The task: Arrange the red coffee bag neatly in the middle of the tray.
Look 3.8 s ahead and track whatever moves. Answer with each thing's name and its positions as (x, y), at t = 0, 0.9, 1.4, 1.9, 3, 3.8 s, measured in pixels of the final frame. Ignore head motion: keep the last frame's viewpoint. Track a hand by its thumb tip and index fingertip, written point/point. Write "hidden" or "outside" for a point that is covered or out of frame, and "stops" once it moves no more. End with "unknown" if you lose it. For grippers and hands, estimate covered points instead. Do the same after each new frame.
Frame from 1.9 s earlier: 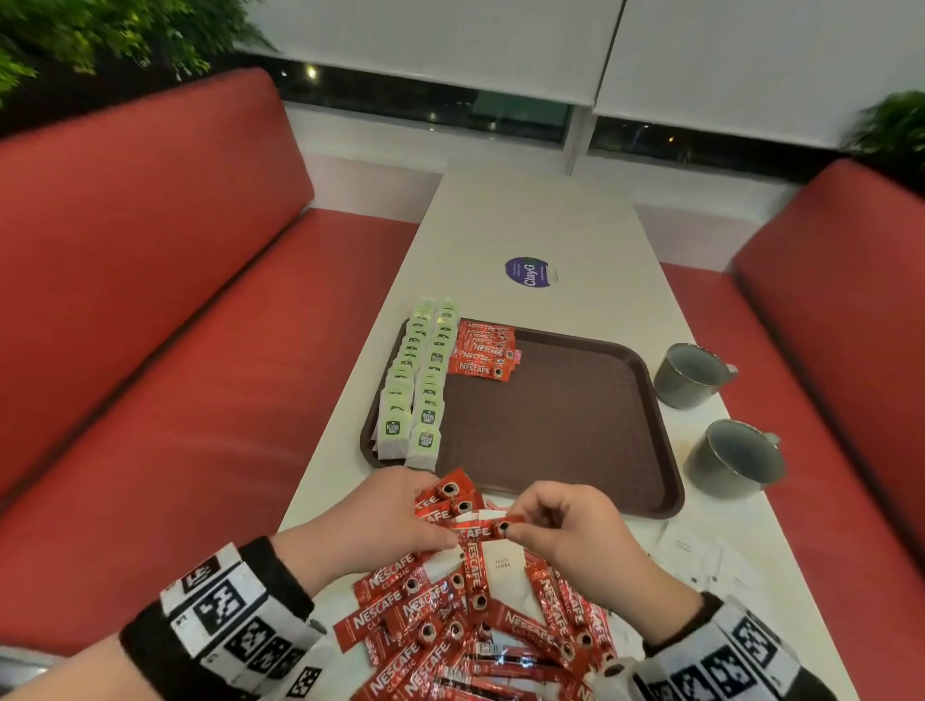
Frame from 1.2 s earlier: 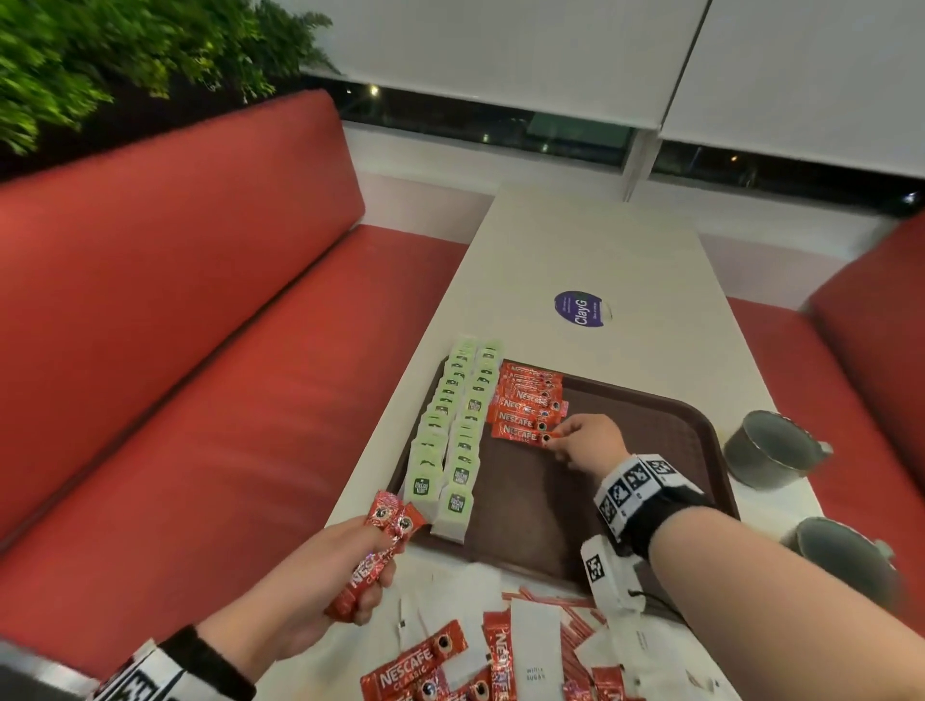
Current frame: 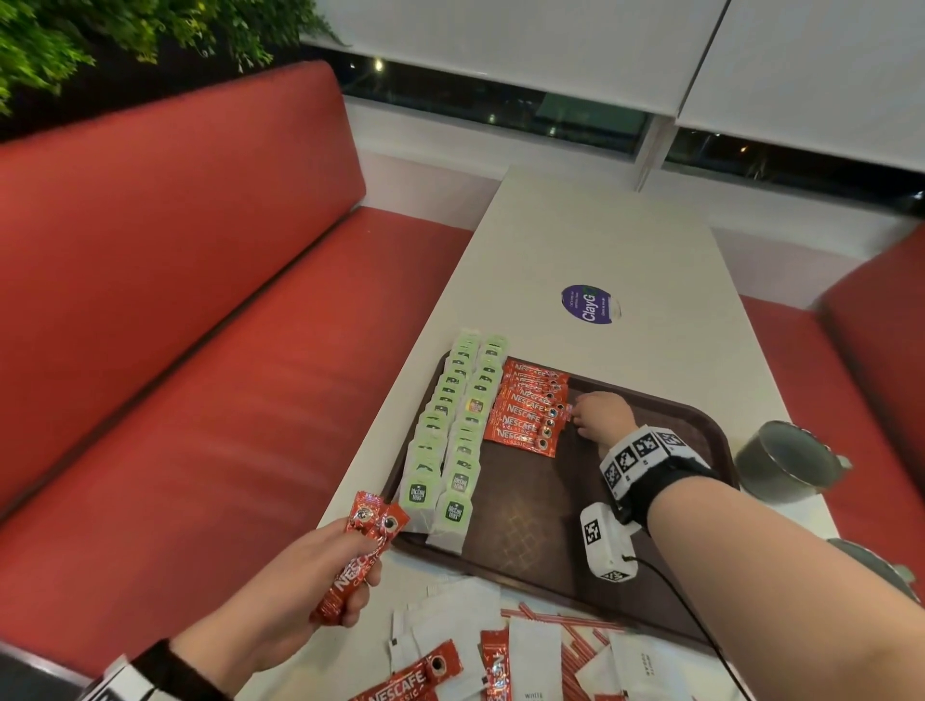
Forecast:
red Nescafe coffee sachet: (364, 561) (471, 521) (520, 443) stops
red Nescafe coffee sachet: (350, 552) (412, 508) (385, 541) (393, 537) (521, 465) (517, 454)
red Nescafe coffee sachet: hidden hidden (376, 536) (382, 533) (390, 544) (410, 545)
left hand: (376, 544)/(385, 548) (446, 525)/(444, 520) (406, 514)/(423, 523) (405, 507)/(436, 522) (407, 510)/(433, 527) (422, 530)/(435, 523)
right hand: (576, 406)/(575, 402) (500, 509)/(503, 510) (546, 450)/(550, 450) (540, 449)/(552, 443) (561, 470)/(566, 474) (549, 456)/(556, 457)

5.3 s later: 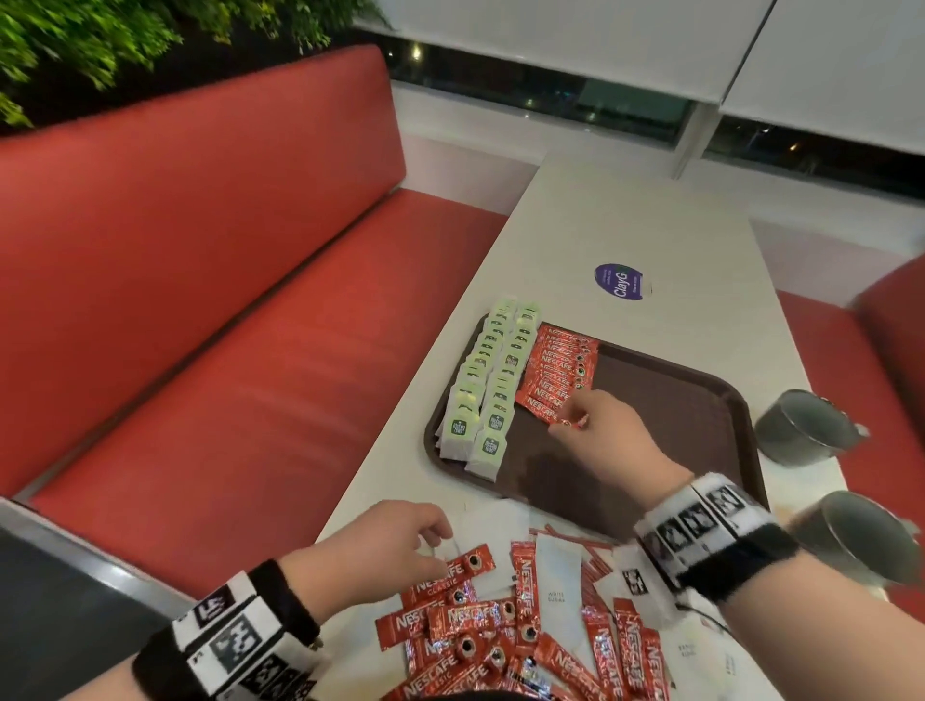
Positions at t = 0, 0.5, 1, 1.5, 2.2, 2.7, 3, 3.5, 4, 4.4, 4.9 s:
red Nescafe coffee sachet: hidden hidden (475, 604) (475, 569) (475, 517) (540, 457) (559, 413) (547, 406) stops
red Nescafe coffee sachet: (448, 575) (462, 562) (419, 516) (451, 559) (466, 542) (516, 471) (499, 452) (494, 451) (523, 433) (552, 418) (559, 404)
left hand: (452, 559)/(456, 529) (446, 563)/(457, 554) (403, 534)/(407, 524) (485, 599)/(473, 575) (466, 568)/(481, 567) (482, 461)/(491, 454) (477, 450)/(486, 445) (471, 450)/(481, 445) (506, 423)/(514, 422) (533, 401)/(534, 408) (530, 375)/(532, 385)
right hand: (549, 425)/(560, 423) (477, 680)/(456, 587) (479, 593)/(482, 573) (480, 581)/(479, 585) (486, 514)/(480, 492) (577, 467)/(575, 463) (584, 422)/(590, 419) (566, 406)/(581, 411) (571, 407)/(582, 403) (573, 407)/(589, 406) (592, 396)/(598, 382)

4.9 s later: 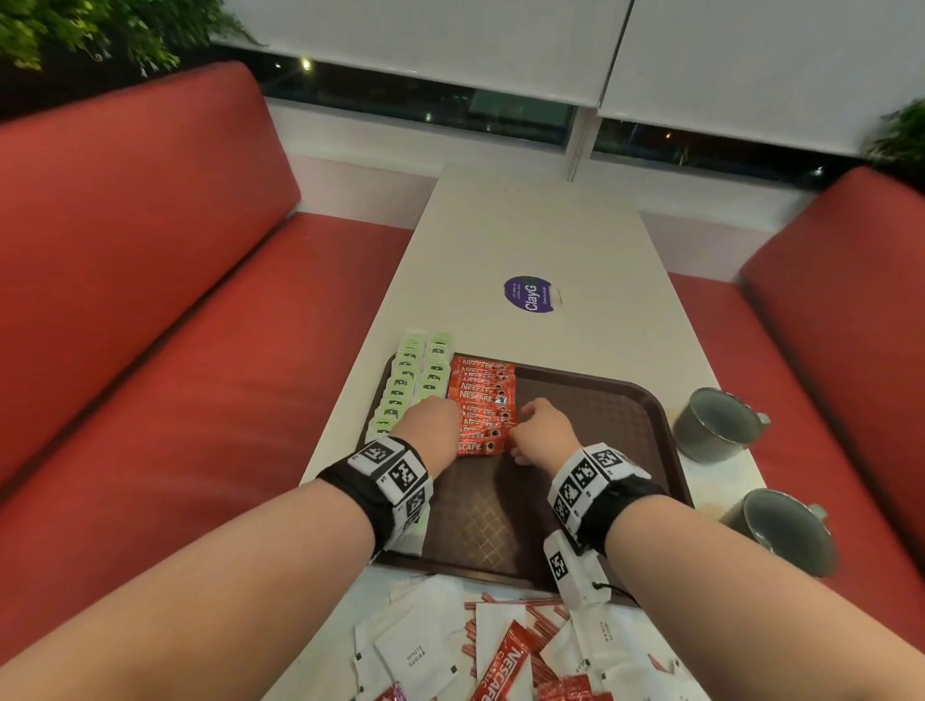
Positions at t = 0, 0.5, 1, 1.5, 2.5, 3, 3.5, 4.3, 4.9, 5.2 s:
red Nescafe coffee sachet: (480, 448) (471, 466) (447, 468) (471, 468) stops
red Nescafe coffee sachet: (504, 663) (504, 663) (504, 663) (504, 663) (504, 663) (504, 663) (504, 663) outside (481, 690) (470, 585)
red Nescafe coffee sachet: hidden hidden hidden hidden hidden outside outside (480, 623) (498, 610) (425, 553)
red Nescafe coffee sachet: outside outside outside outside (391, 690) (407, 695) (418, 697) (468, 584) (482, 576) (407, 527)
left hand: (445, 422)/(450, 431) (440, 417)/(449, 417) (330, 633)/(333, 625) outside outside outside outside (498, 657)/(485, 631) (499, 649)/(485, 634) (464, 550)/(452, 545)
right hand: (514, 430)/(518, 413) (518, 429)/(512, 433) (444, 480)/(449, 471) outside outside outside outside (517, 615)/(521, 630) (504, 613)/(515, 614) (473, 580)/(482, 591)

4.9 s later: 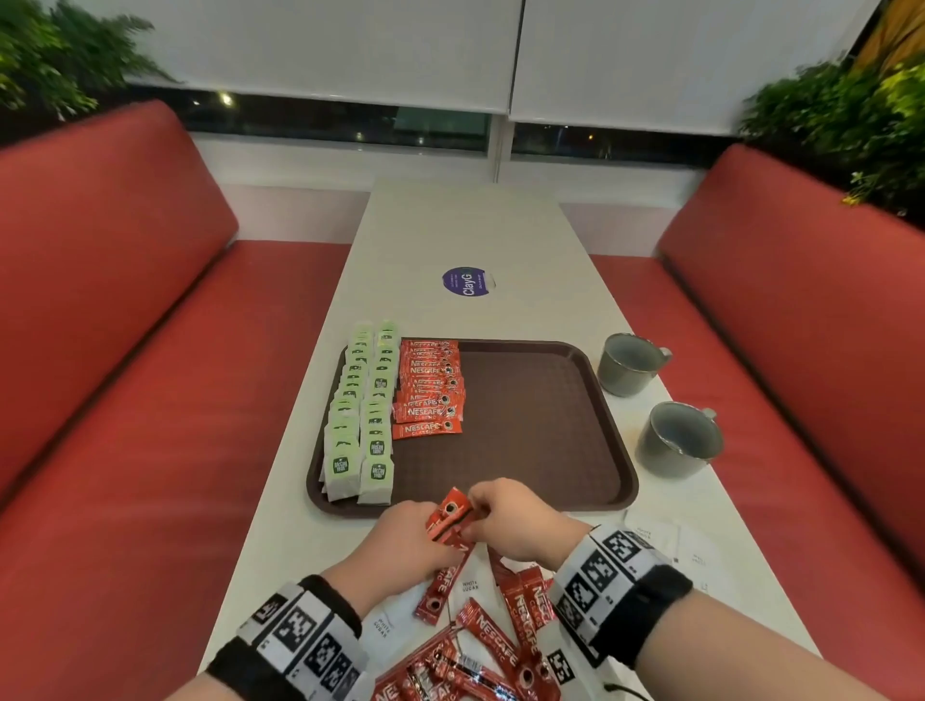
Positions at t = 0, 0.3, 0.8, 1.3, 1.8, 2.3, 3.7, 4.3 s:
red Nescafe coffee sachet: (445, 578) (423, 490) (416, 426) (412, 418) (409, 425) (409, 425) (409, 425) hidden
red Nescafe coffee sachet: (457, 526) (387, 485) (310, 522) (304, 531) (333, 514) (386, 488) (423, 429) (420, 416)
red Nescafe coffee sachet: (445, 513) (371, 478) (294, 516) (287, 527) (315, 510) (345, 510) (285, 539) (327, 523)
left hand: (462, 556)/(448, 546) (420, 477)/(409, 475) (340, 511)/(334, 507) (332, 512)/(325, 516) (329, 484)/(354, 486) (373, 464)/(385, 477) (299, 510)/(314, 511) (332, 502)/(354, 487)
right hand: (463, 529)/(471, 525) (430, 500)/(438, 505) (449, 419)/(445, 424) (444, 414)/(439, 411) (432, 400)/(430, 401) (410, 479)/(413, 473) (444, 425)/(445, 425) (445, 409)/(444, 410)

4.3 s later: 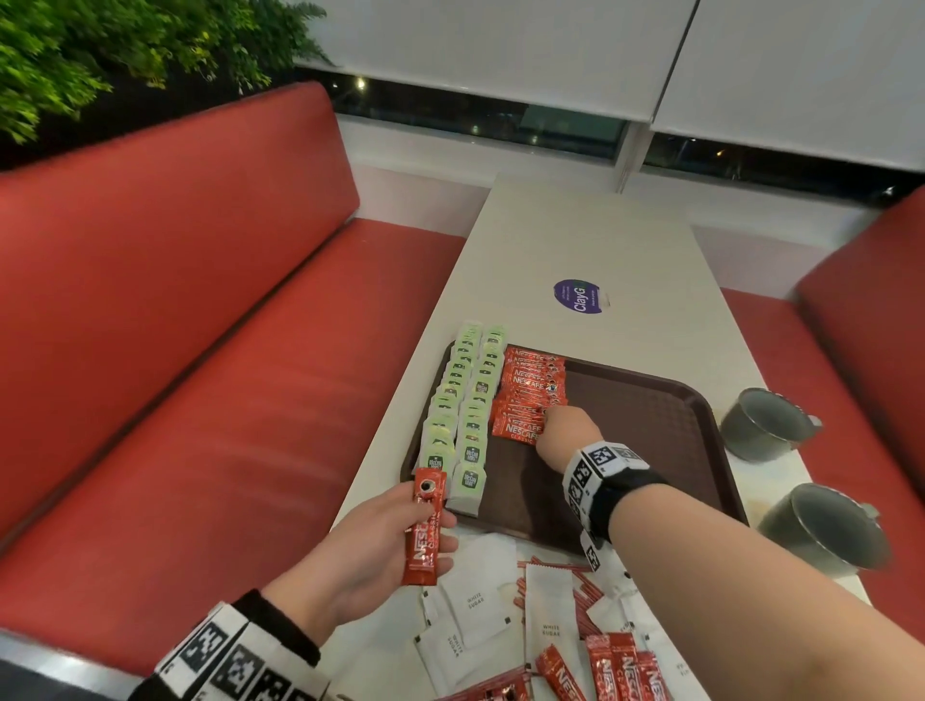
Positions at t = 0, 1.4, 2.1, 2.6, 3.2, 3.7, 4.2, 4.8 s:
red Nescafe coffee sachet: (425, 526) (411, 538) (477, 546) (486, 540) (502, 537) (522, 450) stops
left hand: (432, 506)/(454, 495) (421, 528)/(438, 521) (465, 560)/(497, 575) (505, 528)/(526, 517) (501, 565)/(515, 543) (408, 536)/(410, 516) (384, 565)/(386, 546) outside
right hand: (545, 430)/(543, 429) (545, 449)/(550, 444) (478, 501)/(478, 506) (548, 501)/(535, 504) (518, 534)/(511, 522) (539, 456)/(547, 457) (525, 437)/(536, 441) outside

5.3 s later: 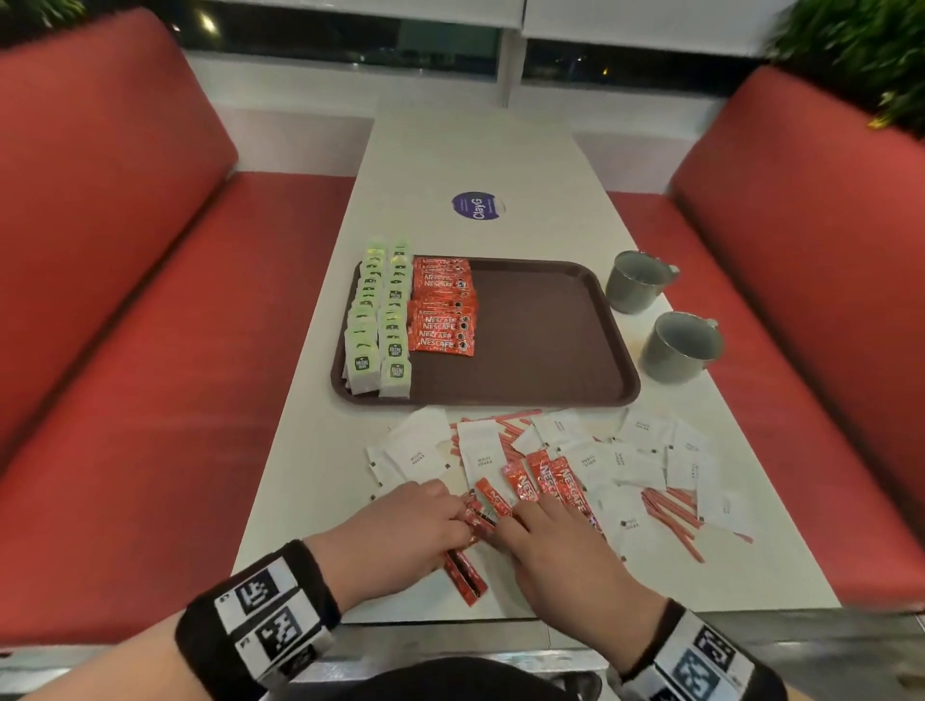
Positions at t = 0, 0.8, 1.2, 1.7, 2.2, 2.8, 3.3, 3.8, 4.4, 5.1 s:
red Nescafe coffee sachet: (493, 499) (493, 463) (514, 405) (480, 395) (464, 383) (435, 345) (431, 341) (432, 338) stops
red Nescafe coffee sachet: (462, 574) (424, 438) (458, 392) (418, 369) (406, 354) (352, 371) (347, 395) (377, 392) (449, 383) (433, 340)
red Nescafe coffee sachet: hidden hidden hidden (413, 361) (400, 352) (345, 370) (339, 392) (365, 379) (415, 361) (366, 382)
left hand: (452, 551)/(460, 545) (411, 440)/(436, 438) (493, 406)/(490, 407) (446, 364)/(442, 366) (437, 376)/(428, 383) (377, 382)/(376, 390) (351, 393)/(366, 383) (386, 377)/(397, 372) (428, 376)/(438, 372) (367, 370)/(373, 369)
right hand: (529, 597)/(510, 557) (510, 477)/(501, 478) (501, 430)/(504, 415) (507, 415)/(491, 400) (474, 390)/(472, 389) (448, 346)/(454, 343) (451, 337)/(452, 334) (390, 353)/(394, 351) (460, 377)/(460, 364) (453, 334)/(445, 330)

